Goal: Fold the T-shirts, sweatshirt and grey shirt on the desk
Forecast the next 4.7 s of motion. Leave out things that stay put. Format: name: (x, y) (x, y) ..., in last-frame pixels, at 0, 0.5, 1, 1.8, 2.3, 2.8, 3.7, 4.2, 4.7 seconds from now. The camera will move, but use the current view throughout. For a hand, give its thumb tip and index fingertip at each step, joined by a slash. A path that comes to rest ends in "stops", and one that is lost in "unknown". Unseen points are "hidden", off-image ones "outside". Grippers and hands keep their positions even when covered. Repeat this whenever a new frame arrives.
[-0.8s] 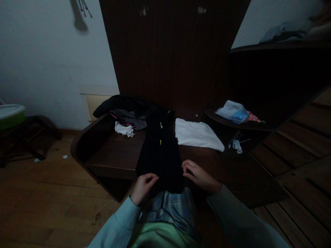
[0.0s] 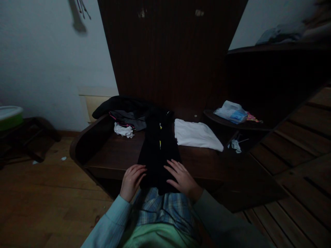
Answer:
black T-shirt with white LIFE print: (159, 152) (161, 155) (161, 160) stops
left hand: (145, 173)/(147, 170) (153, 174)/(155, 168) (164, 179)/(163, 169) (167, 190)/(167, 170) (169, 187)/(167, 169) (168, 186)/(166, 170) (169, 188)/(168, 171) (139, 172)/(139, 180) (141, 175)/(140, 176)
right hand: (168, 179)/(164, 166) (170, 168)/(166, 162) (166, 178)/(164, 171) (159, 117)/(156, 116) (161, 136)/(165, 136) (165, 133)/(165, 135) (162, 125)/(161, 124) (184, 147)/(183, 148) (188, 173)/(186, 172)

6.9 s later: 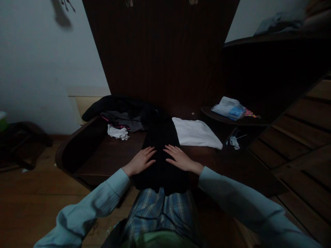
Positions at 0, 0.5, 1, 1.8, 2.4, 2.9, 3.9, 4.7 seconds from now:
left hand: (154, 160)/(156, 152) (153, 156)/(155, 149) (155, 169)/(158, 158) (153, 158)/(155, 149) (134, 169)/(139, 161) (132, 170)/(135, 169) (156, 174)/(158, 174) (162, 175)/(163, 178)
right hand: (166, 160)/(163, 150) (165, 153)/(162, 147) (165, 164)/(161, 152) (162, 157)/(159, 153) (156, 166)/(153, 166) (159, 174)/(155, 174) (158, 136)/(156, 135) (182, 184)/(180, 174)

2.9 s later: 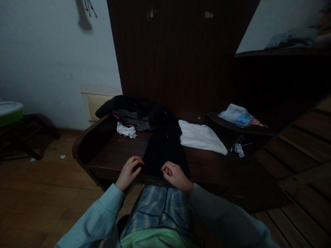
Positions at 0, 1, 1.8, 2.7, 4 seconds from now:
left hand: (140, 167)/(143, 166) (163, 173)/(164, 173) (169, 175)/(169, 177) (161, 186)/(162, 166) (155, 145)/(155, 145)
right hand: (165, 173)/(162, 173) (165, 138)/(163, 136) (188, 184)/(187, 175) (191, 184)/(183, 176) (181, 149)/(178, 145)

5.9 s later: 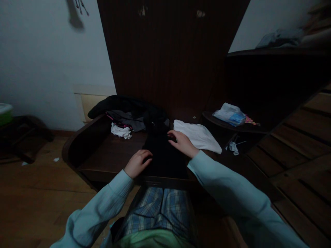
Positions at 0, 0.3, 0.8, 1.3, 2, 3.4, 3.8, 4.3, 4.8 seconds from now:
black T-shirt with white LIFE print: (165, 153) (159, 153) (159, 153) (159, 153) (164, 154) (162, 156) (162, 155) (158, 160) (158, 158)
left hand: (151, 160)/(154, 158) (154, 164)/(157, 160) (152, 139)/(148, 133) (151, 131)/(151, 131) (149, 162)/(151, 160) (137, 177)/(147, 167) (137, 173)/(147, 168) (146, 183)/(150, 181) (146, 180)/(151, 177)
right hand: (169, 141)/(167, 135) (155, 137)/(157, 126) (164, 128)/(162, 127) (166, 132)/(162, 128) (186, 158)/(178, 156) (180, 181)/(174, 175) (182, 176)/(177, 177) (184, 168)/(181, 168) (185, 174)/(180, 172)

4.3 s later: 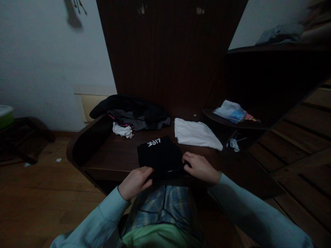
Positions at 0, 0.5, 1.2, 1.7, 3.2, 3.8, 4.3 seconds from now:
black T-shirt with white LIFE print: (161, 157) (160, 156) (164, 149) (163, 151) (166, 149) stops
left hand: (149, 180)/(153, 177) (150, 177)/(154, 174) (159, 156)/(161, 145) (148, 140)/(149, 138) (149, 158)/(153, 155) (147, 155)/(149, 154) (149, 153)/(151, 153)
right hand: (186, 164)/(184, 164) (187, 171)/(182, 168) (178, 133)/(175, 132) (179, 148)/(186, 147) (185, 149)/(184, 151) (183, 151)/(182, 148) (184, 147)/(184, 149)

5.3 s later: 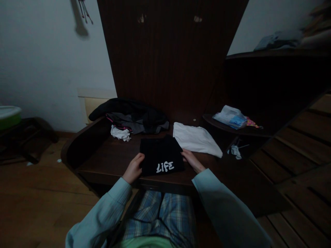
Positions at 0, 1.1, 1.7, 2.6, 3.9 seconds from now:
black T-shirt with white LIFE print: (161, 156) (144, 151) (146, 151) (164, 154) (166, 152)
left hand: (146, 165)/(148, 164) (142, 171)/(146, 171) (123, 159)/(124, 152) (138, 169)/(138, 160) (149, 160)/(153, 156)
right hand: (180, 153)/(179, 154) (138, 152)/(140, 144) (139, 145)/(139, 145) (186, 147)/(186, 143) (154, 137)/(154, 136)

